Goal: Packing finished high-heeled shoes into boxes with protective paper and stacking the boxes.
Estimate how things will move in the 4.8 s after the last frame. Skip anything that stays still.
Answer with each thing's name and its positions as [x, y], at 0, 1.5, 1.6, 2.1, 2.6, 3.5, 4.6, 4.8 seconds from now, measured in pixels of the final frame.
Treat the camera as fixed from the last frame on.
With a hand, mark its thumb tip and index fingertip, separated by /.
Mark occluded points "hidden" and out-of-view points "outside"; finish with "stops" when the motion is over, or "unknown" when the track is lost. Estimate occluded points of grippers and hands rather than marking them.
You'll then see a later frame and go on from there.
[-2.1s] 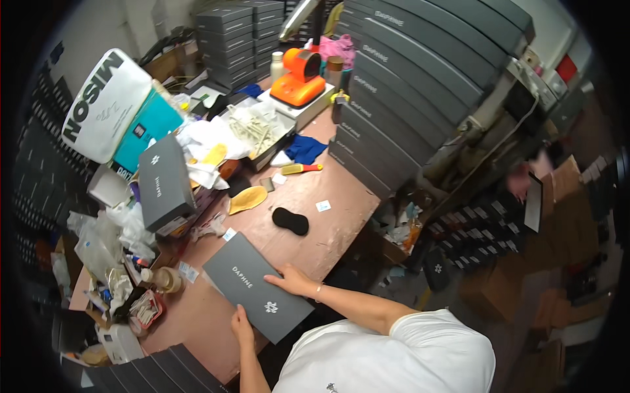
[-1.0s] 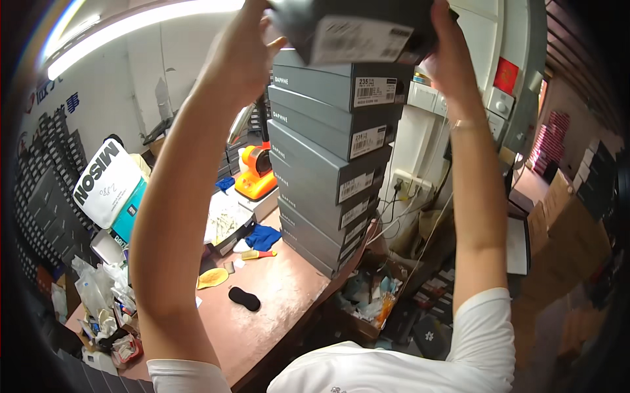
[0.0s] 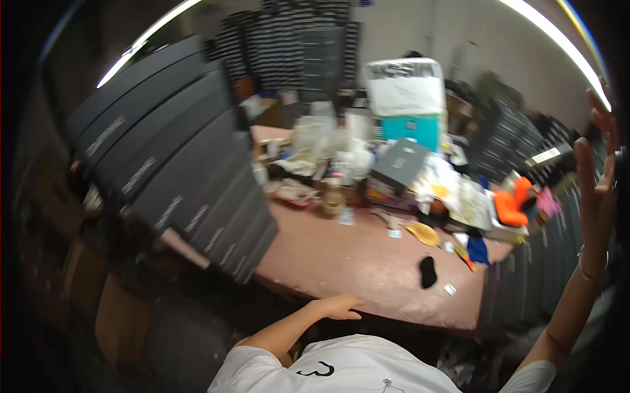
grey shoebox base: [148, 100] [359, 267] [361, 265] [357, 267] [356, 259] [360, 259] [358, 274] [359, 269]
grey shoebox lid: [133, 81] [360, 259] [362, 255] [296, 259] stops
striped translucent protective paper: hidden hidden hidden [360, 263] [384, 247] [380, 245] [373, 264] [373, 258]
left hand: [361, 316]/[364, 301] [339, 270]/[345, 275] [338, 271]/[344, 276] [291, 266]/[285, 249] [369, 316]/[376, 304] [343, 292]/[346, 287] [329, 272]/[324, 266] [331, 259]/[332, 259]
right hand: [531, 123]/[544, 75] [373, 289]/[381, 290] [380, 282]/[383, 288] [363, 301]/[370, 282] [361, 281]/[364, 266] [368, 280]/[368, 265] [377, 291]/[382, 284] [381, 288]/[381, 283]

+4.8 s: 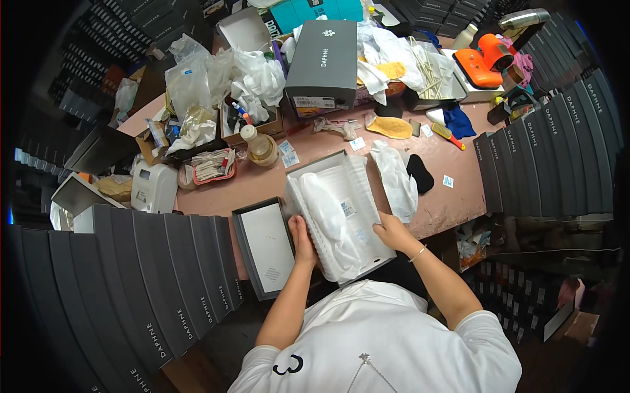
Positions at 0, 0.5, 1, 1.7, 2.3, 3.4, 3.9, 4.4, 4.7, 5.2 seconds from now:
grey shoebox base: [340, 216] [324, 215] stops
black oval sponge: [420, 174] [420, 174] [420, 174] [420, 174] [420, 174] [420, 174] [412, 166] [388, 111] [378, 264] [357, 267]
silver high-heeled sandal: hidden hidden [366, 203] [402, 204] [354, 257] [332, 286] [354, 286] [354, 283] [344, 292] [340, 303]
white shoe dust bag: [327, 218] [322, 200] [317, 216] [290, 205] [314, 212] stops
striped translucent protective paper: [352, 201] [362, 193] stops
left hand: [301, 218]/[300, 212] [299, 228]/[284, 214] [277, 218]/[288, 209] [292, 207]/[278, 188] [351, 239]/[367, 239] [328, 253]/[338, 233] [366, 271]/[367, 273] [360, 269]/[358, 253] [356, 275]/[358, 257] [355, 290]/[352, 254]
right hand: [375, 224]/[371, 215] [333, 233]/[334, 212] [314, 265]/[304, 244] [431, 212]/[424, 210] [366, 215]/[365, 193] [369, 249]/[355, 245] [416, 176]/[420, 161] [394, 120]/[393, 109] [389, 271]/[382, 262] [370, 285]/[365, 279]

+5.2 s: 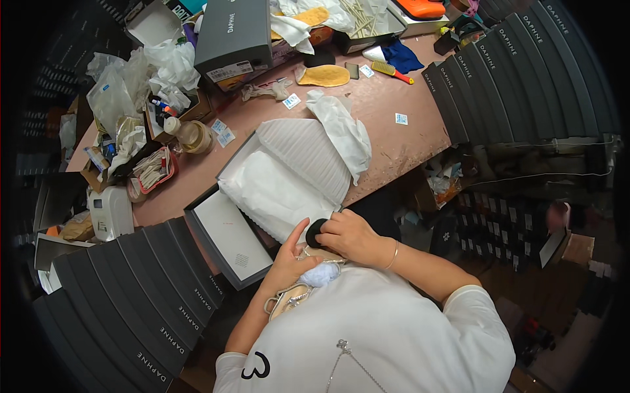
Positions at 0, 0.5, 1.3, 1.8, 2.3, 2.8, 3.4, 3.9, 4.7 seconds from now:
black oval sponge: [318, 234] [336, 242] [365, 110] stops
silver high-heeled sandal: [310, 277] [316, 275] [306, 220] [295, 239] [257, 222] [261, 224] [264, 232] [261, 230] [315, 223]
left hand: [321, 261]/[309, 221] [326, 259]/[312, 217] [296, 208]/[281, 183] [288, 235]/[272, 213] [261, 225]/[283, 202] [242, 223]/[272, 207] [239, 222]/[245, 220] [279, 229]/[285, 225] [278, 200]/[294, 202]
right hand: [336, 251]/[329, 246] [345, 247]/[339, 246] [313, 213]/[304, 182] [300, 219]/[300, 198] [304, 271]/[290, 249] [305, 256]/[298, 249] [321, 216]/[313, 217] [297, 243]/[291, 220] [329, 169]/[328, 181]

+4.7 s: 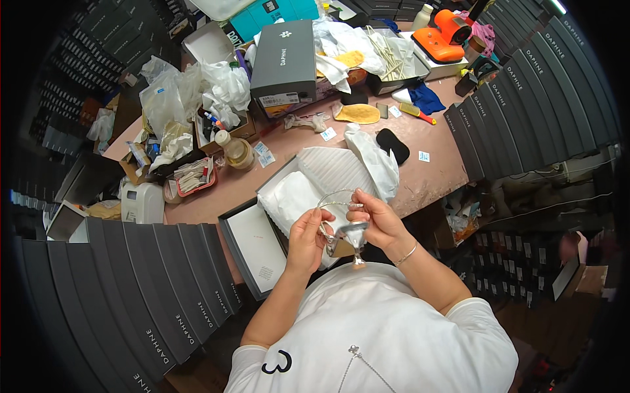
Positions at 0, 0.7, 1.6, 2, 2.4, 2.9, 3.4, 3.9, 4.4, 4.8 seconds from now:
black oval sponge: [393, 145] [393, 145] [389, 136] [341, 195] [380, 145] [403, 169] stops
silver high-heeled sandal: [346, 231] [345, 223] [334, 209] [330, 233] [326, 220] [309, 213] [303, 207] stops
silver high-heeled sandal: hidden hidden hidden hidden hidden hidden hidden hidden [330, 170] [321, 249]
white shoe dust bag: [374, 160] [374, 160] [374, 160] [374, 160] [374, 160] [371, 166] [328, 180] [309, 262] [238, 247] [246, 231]
left hand: [314, 213]/[327, 216] [335, 214]/[341, 205] [343, 206]/[336, 193] [340, 230]/[338, 211] [334, 227]/[325, 205] [310, 239]/[319, 231] [309, 231]/[319, 203] [283, 278]/[282, 255] [229, 272]/[218, 267] [292, 241]/[315, 230]
right hand: [361, 190]/[359, 200] [367, 169]/[361, 176] [394, 146]/[390, 129] [365, 190]/[347, 182] [389, 158]/[384, 141] [375, 174]/[377, 156] [351, 203]/[341, 195] [305, 244]/[290, 228] [369, 139]/[360, 135] [316, 194]/[316, 198]

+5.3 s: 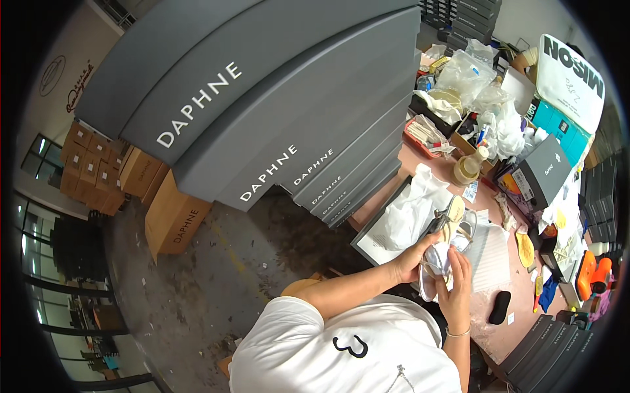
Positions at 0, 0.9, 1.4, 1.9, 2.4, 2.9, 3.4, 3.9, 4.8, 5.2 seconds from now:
black oval sponge: [500, 308] [500, 308] [500, 308] [502, 296] [536, 237] [452, 295] [452, 294] [448, 311] [506, 280] [504, 287]
silver high-heeled sandal: [442, 248] [447, 247] [438, 286] [456, 300] [445, 295] [415, 306] [412, 302] [422, 299] [440, 274] [446, 270]
left hand: [438, 231]/[453, 240] [442, 243]/[450, 240] [459, 265]/[465, 255] [469, 292]/[474, 290] [458, 286]/[457, 277] [439, 303]/[445, 297] [436, 299]/[443, 291] [438, 295]/[444, 286] [457, 252]/[459, 247] [455, 244]/[456, 235]
right hand: [440, 279]/[450, 252] [444, 285]/[464, 257] [461, 295]/[458, 282] [495, 303]/[506, 296] [533, 245]/[536, 240] [445, 304]/[449, 298] [446, 302]/[452, 296] [444, 320]/[446, 315] [505, 282]/[512, 278] [464, 278]/[471, 264]

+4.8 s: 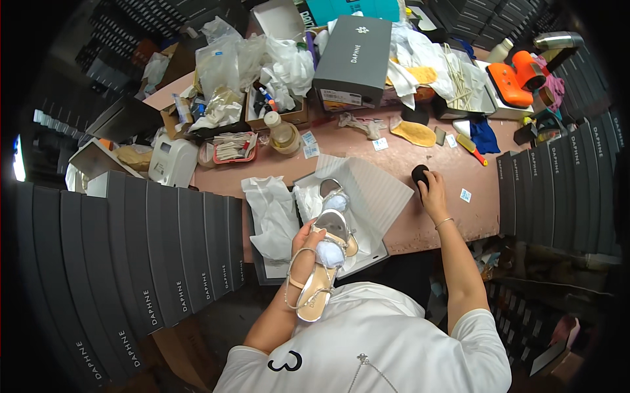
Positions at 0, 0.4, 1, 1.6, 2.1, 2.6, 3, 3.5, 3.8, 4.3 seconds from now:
grey DAPHNE shoebox: [354, 59] [354, 59] [354, 59] [354, 59] [354, 59] [354, 59] [354, 59] [353, 60] [351, 57] [373, 191]
silver high-heeled sandal: [336, 203] [336, 203] [336, 203] [339, 216] [345, 242] [344, 225] [345, 233] stops
silver high-heeled sandal: [324, 263] [326, 256] [399, 201] [405, 205] stops
left hand: [323, 231]/[326, 220] [314, 227]/[312, 214] [341, 252]/[341, 242] [312, 240]/[310, 229] [326, 235]/[321, 219] [313, 234]/[307, 218] [300, 245]/[298, 231] [329, 254]/[315, 243] [318, 250]/[313, 251] [341, 237]/[323, 218]
right hand: [421, 180]/[425, 170] [353, 243]/[352, 221] [402, 209]/[413, 191] [348, 239]/[352, 217] [358, 271]/[358, 243] [350, 248]/[352, 227] [382, 201]/[378, 189] [376, 73]/[393, 76] [365, 68]/[368, 71] [415, 220]/[391, 207]

